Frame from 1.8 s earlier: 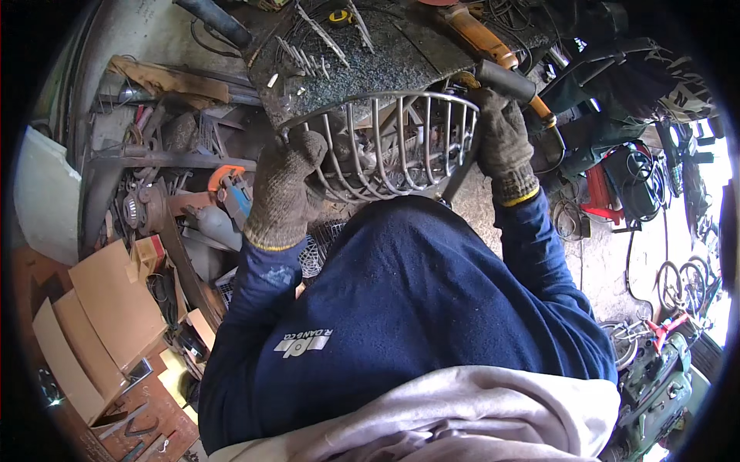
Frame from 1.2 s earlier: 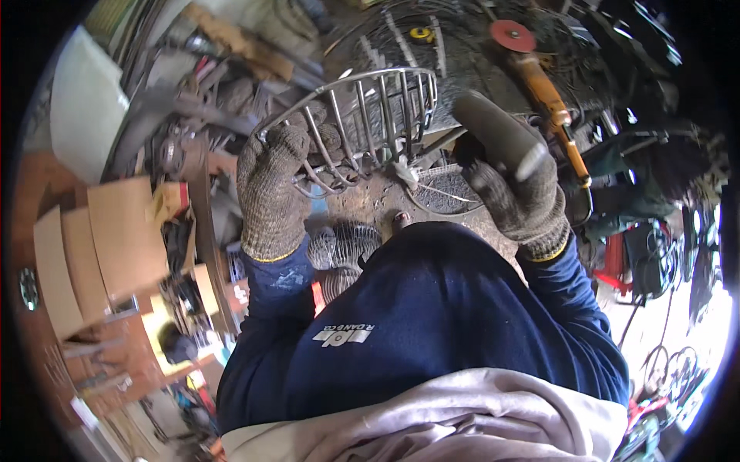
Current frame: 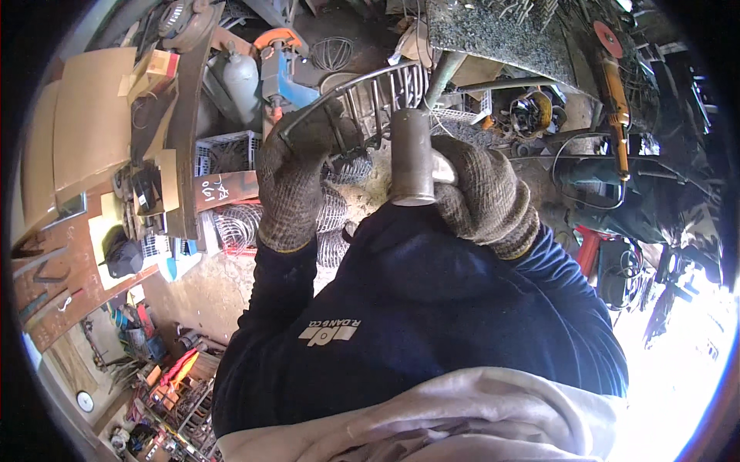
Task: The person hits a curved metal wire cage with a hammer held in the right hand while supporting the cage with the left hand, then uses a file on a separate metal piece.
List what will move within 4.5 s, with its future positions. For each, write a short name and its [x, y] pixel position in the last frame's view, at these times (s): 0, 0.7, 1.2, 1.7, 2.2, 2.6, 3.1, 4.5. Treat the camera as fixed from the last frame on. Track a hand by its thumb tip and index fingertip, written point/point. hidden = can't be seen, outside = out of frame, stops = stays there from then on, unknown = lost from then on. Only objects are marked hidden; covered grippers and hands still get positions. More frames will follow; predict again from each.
curved metal wire cage: [358, 110] [331, 103] [337, 107] [334, 126] [355, 123] [394, 122] [419, 121] [405, 103]
steel-headed hammer: [412, 156] [407, 145] [435, 162] [483, 90] [507, 70] [529, 61] [544, 58] [537, 64]
left hand: [324, 134]/[324, 107] [313, 132]/[311, 114] [307, 141]/[303, 117] [263, 135]/[270, 114] [262, 129]/[281, 103] [288, 116]/[317, 85] [368, 87]/[369, 74] [300, 87]/[315, 68]
right hand: [422, 185]/[427, 139] [419, 189]/[421, 140] [427, 193]/[428, 142] [472, 138]/[459, 118] [484, 101]/[481, 89] [494, 102]/[497, 76] [525, 88]/[505, 80] [512, 97]/[500, 92]

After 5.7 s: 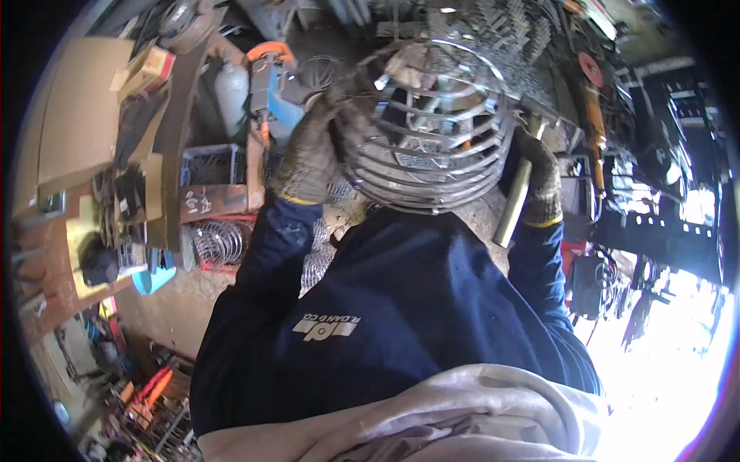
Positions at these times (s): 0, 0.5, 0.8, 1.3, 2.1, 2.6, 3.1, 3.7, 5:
curved metal wire cage: [425, 127] [406, 138] [405, 137] [398, 120] [421, 90] [417, 97] [411, 110] [412, 119] [403, 158]
steel-headed hammer: [541, 113] [550, 103] [547, 101] [536, 106] [455, 116] [478, 117] [489, 114] [472, 132] [524, 106]
left hand: [330, 95]/[351, 93] [281, 120]/[313, 107] [295, 122]/[319, 105] [351, 127]/[356, 117] [383, 127]/[377, 107] [374, 121]/[373, 99] [367, 123]/[362, 102] [388, 126]/[387, 109] [334, 134]/[357, 118]
right hand: [530, 139]/[511, 125] [518, 136]/[502, 132] [516, 131]/[504, 127] [518, 131]/[501, 128] [464, 154]/[449, 140] [463, 166]/[466, 136] [467, 168]/[476, 124] [447, 158]/[443, 131] [483, 125]/[480, 114]

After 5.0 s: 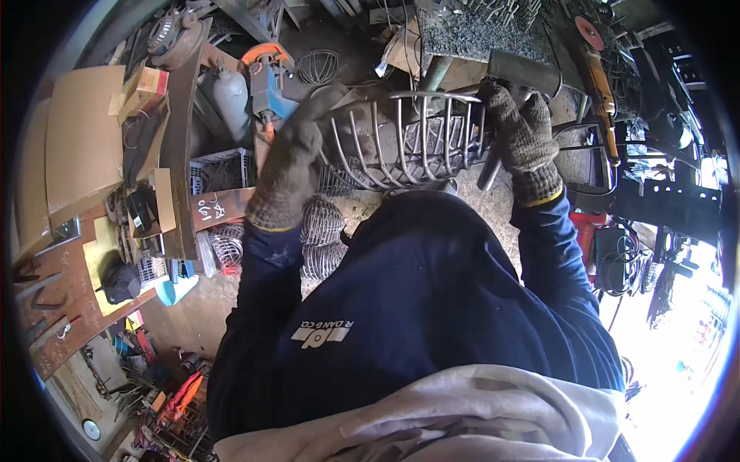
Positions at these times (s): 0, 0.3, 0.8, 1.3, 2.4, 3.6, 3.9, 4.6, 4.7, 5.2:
curved metal wire cage: [402, 139] [397, 126] [391, 87] [380, 74] [383, 72] [401, 111] [416, 120] [428, 141] [427, 140] [423, 145]
steel-headed hammer: [524, 73] [512, 68] [457, 116] [488, 101] [509, 92] [525, 74] [541, 90] [536, 90] [531, 85] [510, 73]
left hand: [324, 122]/[350, 104] [351, 137]/[353, 133] [373, 122]/[374, 116] [365, 97]/[372, 102] [347, 110]/[352, 92] [341, 120]/[334, 108] [362, 128]/[351, 98] [407, 94]/[414, 95] [399, 87]/[409, 91] [364, 97]/[378, 65]
right hand: [483, 96]/[479, 86] [483, 84]/[482, 75] [442, 133]/[436, 98] [463, 117]/[455, 79] [477, 126]/[471, 74] [506, 94]/[505, 73] [518, 89]/[503, 85] [505, 100]/[495, 95] [503, 98]/[493, 91] [492, 95]/[477, 85]

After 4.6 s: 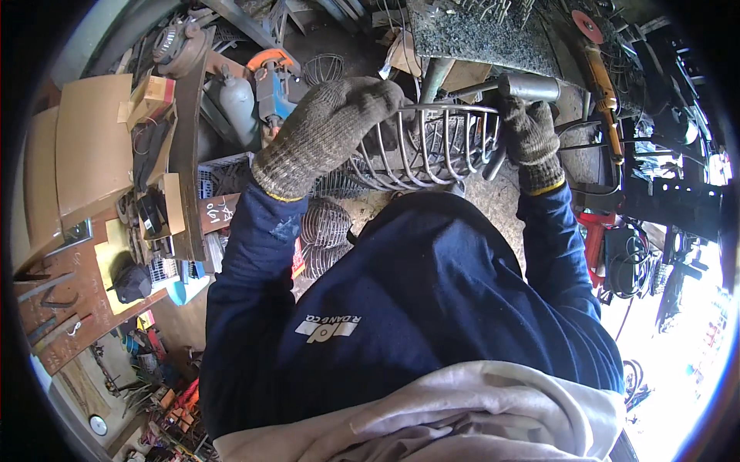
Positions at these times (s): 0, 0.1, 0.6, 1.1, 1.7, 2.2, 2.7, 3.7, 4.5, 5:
curved metal wire cage: [416, 144] [416, 144] [416, 149] [412, 149] [384, 100] [376, 114] [397, 123] [408, 100] [390, 105] [388, 97]
steel-headed hammer: [528, 88] [524, 83] [503, 72] [500, 72] [519, 76] [519, 67] [540, 62] [441, 145] [446, 133] [449, 121]
left hand: [386, 101]/[398, 100] [379, 94]/[393, 97] [353, 105]/[365, 72] [401, 118]/[410, 105] [280, 119]/[298, 99] [316, 149]/[286, 130] [247, 118]/[290, 85] [375, 103]/[359, 103] [360, 102]/[343, 106] [356, 100]/[345, 95]
right hand: [496, 100]/[487, 95] [495, 98]/[485, 91] [484, 95]/[472, 86] [480, 95]/[469, 88] [498, 92]/[494, 76] [479, 92]/[471, 87] [492, 88]/[491, 72] [436, 178]/[434, 135] [433, 166]/[440, 120] [441, 160]/[449, 107]

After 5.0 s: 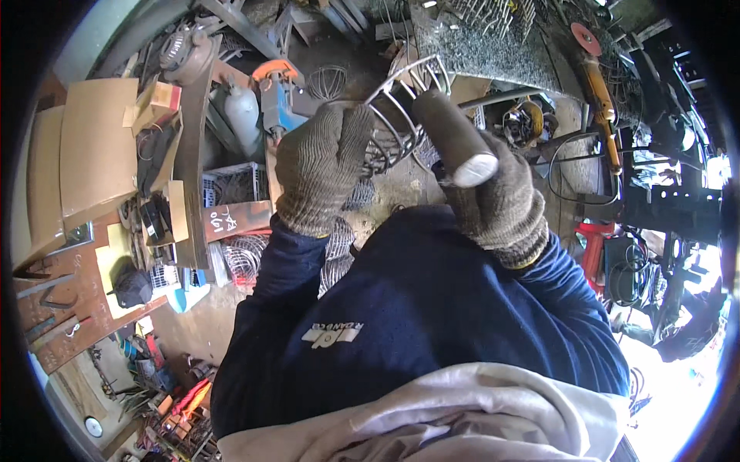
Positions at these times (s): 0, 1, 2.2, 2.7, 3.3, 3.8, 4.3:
curved metal wire cage: [395, 113] [391, 114] [425, 136] [426, 136] [443, 135] [446, 134] [421, 110]
steel-headed hammer: [454, 137] [452, 115] [552, 107] [556, 114] [562, 116] [532, 100] [477, 154]
left hand: [365, 116]/[355, 110] [358, 115]/[350, 112] [384, 127]/[391, 108] [388, 127]/[396, 121] [414, 155]/[406, 131] [429, 168]/[405, 158] [402, 149]/[384, 141]
right hand: [446, 176]/[454, 123] [445, 158]/[447, 125] [502, 122]/[503, 112] [503, 123]/[508, 106] [513, 122]/[510, 114] [498, 112]/[499, 101] [454, 176]/[464, 133]

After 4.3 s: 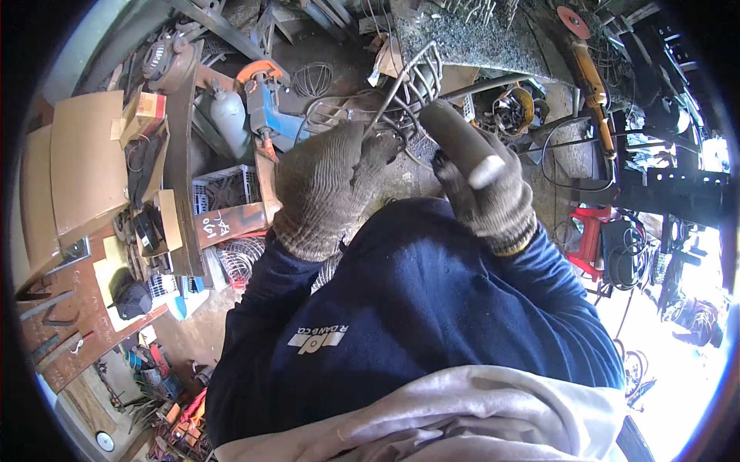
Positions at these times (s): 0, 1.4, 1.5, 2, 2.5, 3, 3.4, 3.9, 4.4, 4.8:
curved metal wire cage: [399, 102] [573, 250] [579, 252] [586, 257] [573, 208] [563, 194] [562, 204] [566, 203] [557, 208] [559, 222]
steel-headed hammer: [460, 143] [625, 259] [626, 263] [630, 277] [591, 249] [566, 257] [564, 233] [573, 238] [606, 243] [617, 259]
left hand: [382, 143]/[364, 137] [580, 242]/[571, 230] [585, 245]/[577, 235] [595, 243]/[578, 229] [561, 203]/[546, 184] [550, 186]/[531, 170] [557, 198]/[539, 177] [568, 198]/[546, 178] [536, 189]/[526, 174] [563, 210]/[545, 185]
right hand: [437, 167]/[445, 122] [604, 256]/[597, 248] [605, 259]/[599, 251] [610, 269]/[602, 263] [568, 242]/[589, 229] [549, 249]/[566, 224] [542, 244]/[560, 220] [555, 251]/[578, 227] [591, 237]/[608, 217] [592, 246]/[594, 228]

